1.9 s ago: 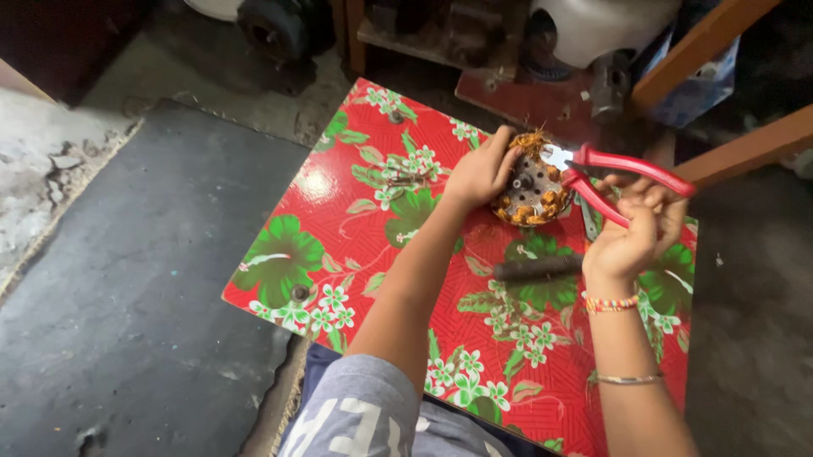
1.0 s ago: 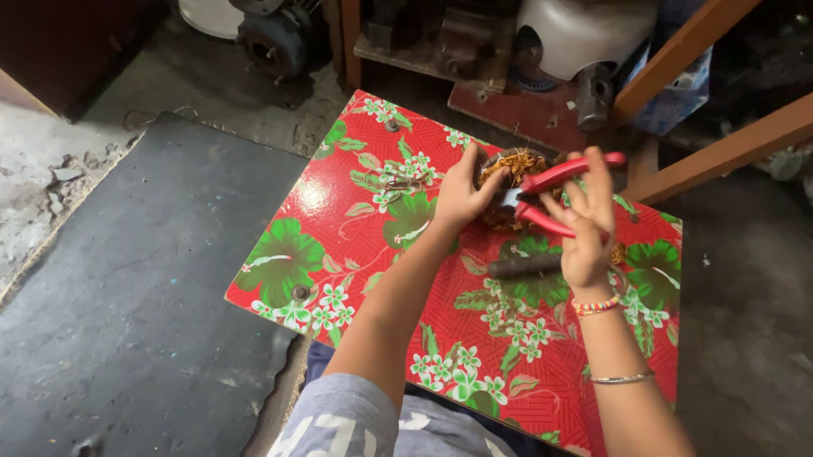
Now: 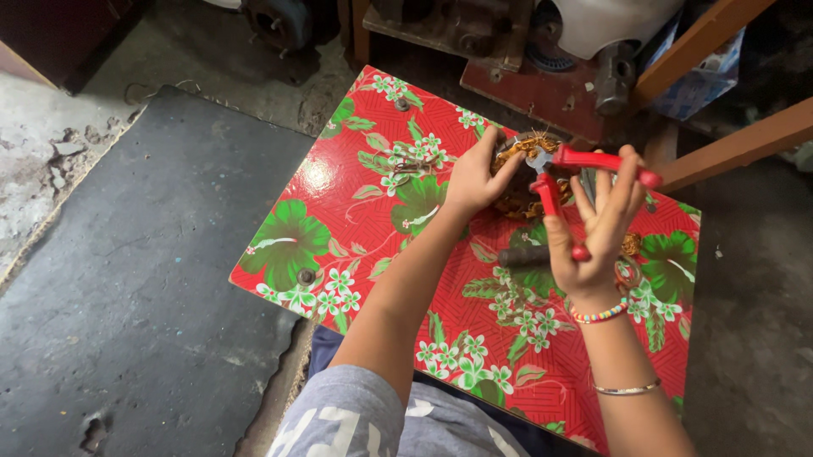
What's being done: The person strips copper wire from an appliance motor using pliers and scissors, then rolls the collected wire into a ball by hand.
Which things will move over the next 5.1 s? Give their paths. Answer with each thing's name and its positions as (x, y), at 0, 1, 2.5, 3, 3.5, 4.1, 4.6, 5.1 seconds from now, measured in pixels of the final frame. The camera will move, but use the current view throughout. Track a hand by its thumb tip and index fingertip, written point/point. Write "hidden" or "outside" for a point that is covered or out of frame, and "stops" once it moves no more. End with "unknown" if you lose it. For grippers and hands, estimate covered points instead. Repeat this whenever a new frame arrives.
red-handled cutting pliers: (556, 173) (557, 152) (573, 185) (565, 185) (545, 190) (563, 166) (640, 225) (619, 313)
left hand: (523, 155)/(502, 144) (516, 155)/(505, 139) (525, 165)/(511, 153) (523, 167)/(512, 153) (522, 170)/(514, 147) (514, 151)/(501, 136) (526, 154)/(512, 141) (541, 179)/(524, 128)
right hand: (549, 219)/(633, 163) (596, 120)/(648, 100) (664, 191)/(674, 194) (631, 188)/(652, 188) (549, 254)/(579, 251) (614, 171)/(687, 150) (693, 244)/(726, 215) (523, 294)/(532, 273)

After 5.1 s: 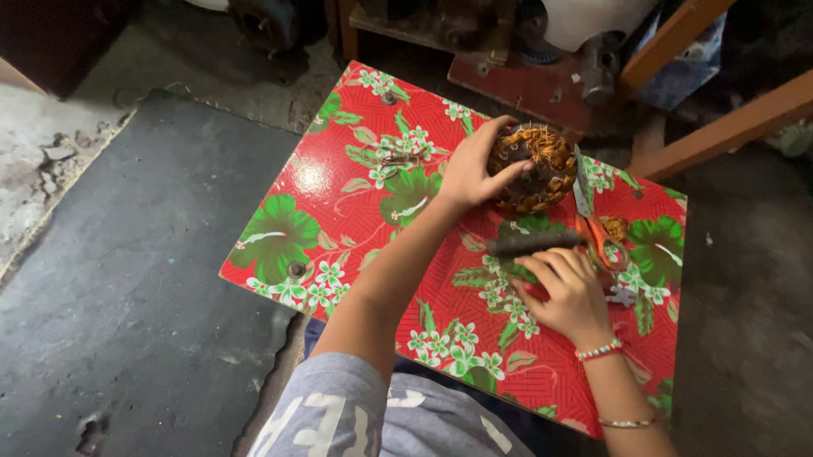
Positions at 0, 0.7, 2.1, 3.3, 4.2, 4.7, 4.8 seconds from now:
round motor stator with copper windings: (531, 169) (522, 155) (518, 175) (521, 178) (528, 178) stops
red-handled cutting pliers: (610, 296) (608, 287) (562, 276) stops
left hand: (529, 165)/(512, 116) (515, 169)/(537, 145) (504, 186)/(516, 164) stops
right hand: (516, 280)/(524, 259) (506, 282)/(517, 269) (532, 183)/(536, 184) (537, 185)/(543, 186) (550, 253)/(547, 249) (536, 248)/(532, 245) (530, 253)/(529, 250)

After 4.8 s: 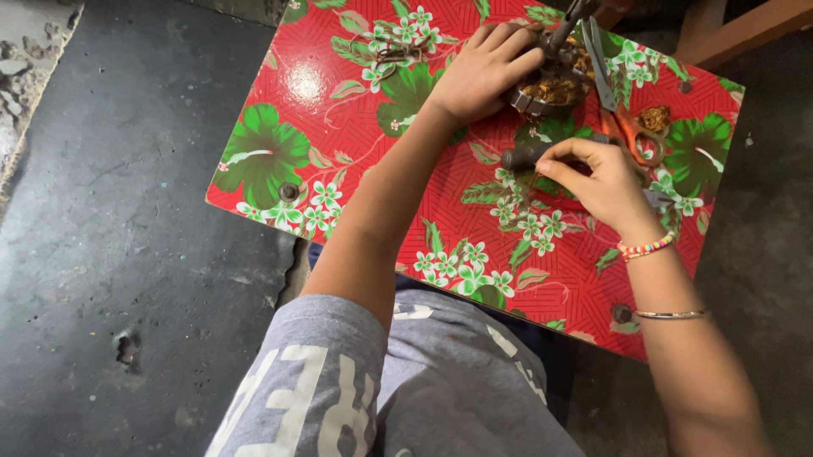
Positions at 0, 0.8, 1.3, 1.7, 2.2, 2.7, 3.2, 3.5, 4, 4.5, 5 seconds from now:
right hand: (545, 168)/(544, 164) (515, 198)/(545, 179) (550, 168)/(549, 159) (569, 159)/(564, 149) (572, 159)/(570, 151) (590, 120)/(591, 102) (555, 87)/(557, 78) (562, 76)/(565, 71) (642, 75)/(636, 72) (561, 165)/(565, 153) (588, 144)/(588, 139)

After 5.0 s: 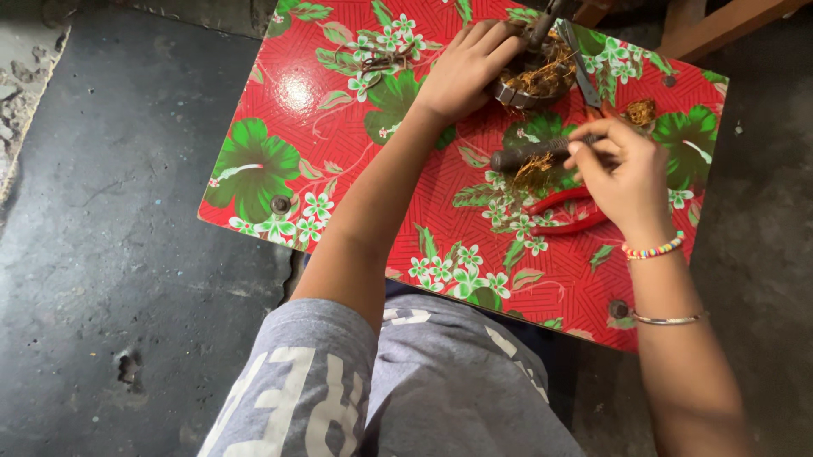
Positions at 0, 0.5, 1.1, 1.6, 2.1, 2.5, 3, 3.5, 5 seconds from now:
bunch of copper wire strands: (535, 171) (542, 175) (514, 175) (521, 159) stops
right hand: (574, 143)/(574, 138) (532, 169)/(540, 158) (546, 164)/(550, 149) (538, 97)/(545, 52) (531, 81)/(535, 77) (538, 64)/(541, 62) outside (575, 137)/(569, 117) (538, 59)/(551, 44)

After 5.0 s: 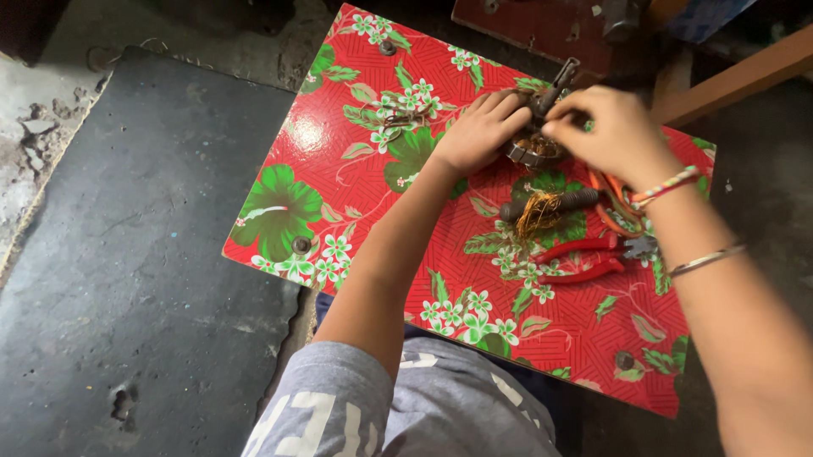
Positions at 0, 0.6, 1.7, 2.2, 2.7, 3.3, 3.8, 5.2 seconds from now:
round motor stator with copper windings: (536, 132) (545, 132) (542, 134) (537, 135) (536, 133) (539, 135) (541, 129) (548, 121)
red-handled cutting pliers: (607, 254) (607, 254) (648, 174) (594, 112) (585, 114) (589, 126) (598, 120) (665, 180)
right hand: (549, 128)/(560, 115) (625, 56)/(626, 66) (704, 141)/(764, 80) (652, 94)/(659, 21) (641, 100)/(656, 24) (679, 65)/(652, 83) (716, 54)/(675, 79) (732, 171)/(709, 145)

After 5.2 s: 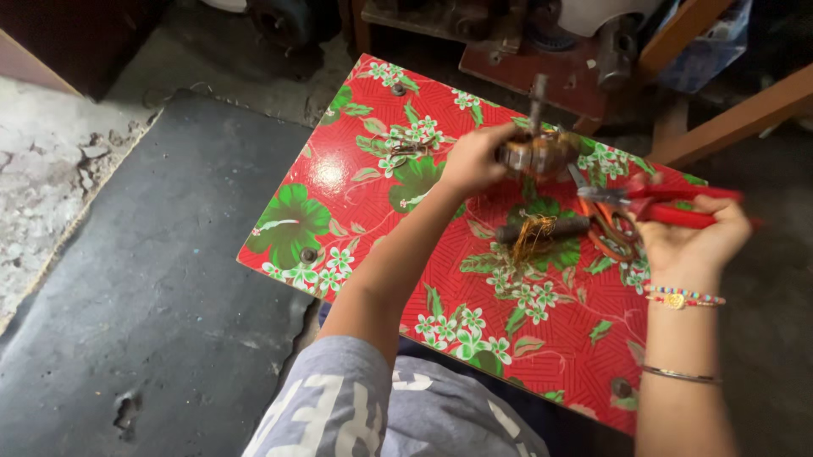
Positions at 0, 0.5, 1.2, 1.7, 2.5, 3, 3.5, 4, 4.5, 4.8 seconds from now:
round motor stator with copper windings: (540, 152) (526, 160) (527, 149) (526, 149) (522, 155) (520, 151) (521, 148) (523, 145) (520, 150) (518, 151)
red-handled cutting pliers: (639, 201) (613, 152) (508, 177) (511, 164) (590, 138) (750, 203) (576, 233) (545, 245) (487, 272) (468, 270)
small tuft of copper wire: hidden hidden hidden hidden (531, 139) (676, 190) (518, 245) (500, 271) hidden hidden
left hand: (509, 162)/(518, 135) (526, 162)/(511, 143) (507, 170)/(493, 126) (509, 169)/(493, 131) (516, 163)/(504, 134) (510, 161)/(497, 135) (512, 154)/(499, 132) (514, 153)/(499, 128) (511, 157)/(498, 136) (510, 158)/(497, 137)
right hand: (707, 196)/(688, 174) (681, 151)/(699, 129) (486, 229)/(463, 220) (479, 218)/(467, 201) (719, 103)/(669, 119) (797, 177)/(771, 179) (643, 208)/(675, 191) (602, 213)/(609, 196) (508, 271)/(485, 244) (481, 275)/(471, 262)

